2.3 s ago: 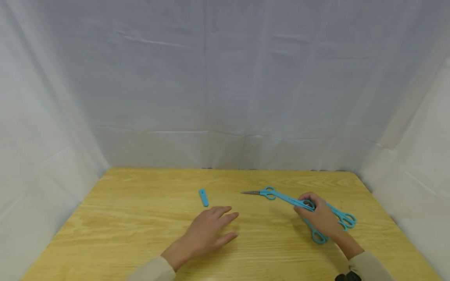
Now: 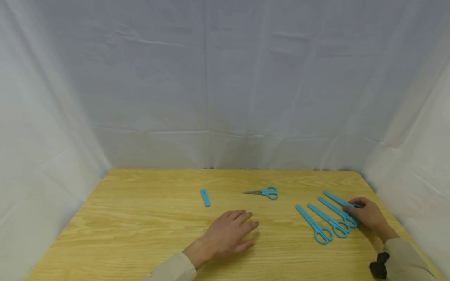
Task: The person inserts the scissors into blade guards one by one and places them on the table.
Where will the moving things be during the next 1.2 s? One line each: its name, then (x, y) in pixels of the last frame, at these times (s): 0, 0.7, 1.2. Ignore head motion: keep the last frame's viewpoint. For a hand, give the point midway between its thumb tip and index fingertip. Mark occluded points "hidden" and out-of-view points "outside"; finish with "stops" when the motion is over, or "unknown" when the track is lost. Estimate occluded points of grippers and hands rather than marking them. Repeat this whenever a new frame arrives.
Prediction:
left hand: (250, 229) (233, 221) (216, 204)
right hand: (337, 202) (339, 198) (321, 191)

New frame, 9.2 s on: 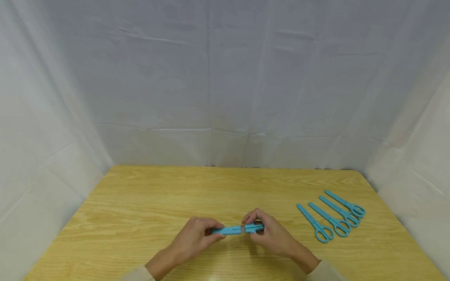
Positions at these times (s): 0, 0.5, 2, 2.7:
blue-handled scissors: (245, 229) (244, 229) (277, 221) (296, 221)
blue blade guard: (227, 230) (226, 229) (263, 212) (284, 212)
left hand: (220, 232) (221, 230) (220, 220) (223, 224)
right hand: (241, 226) (236, 225) (268, 219) (289, 221)

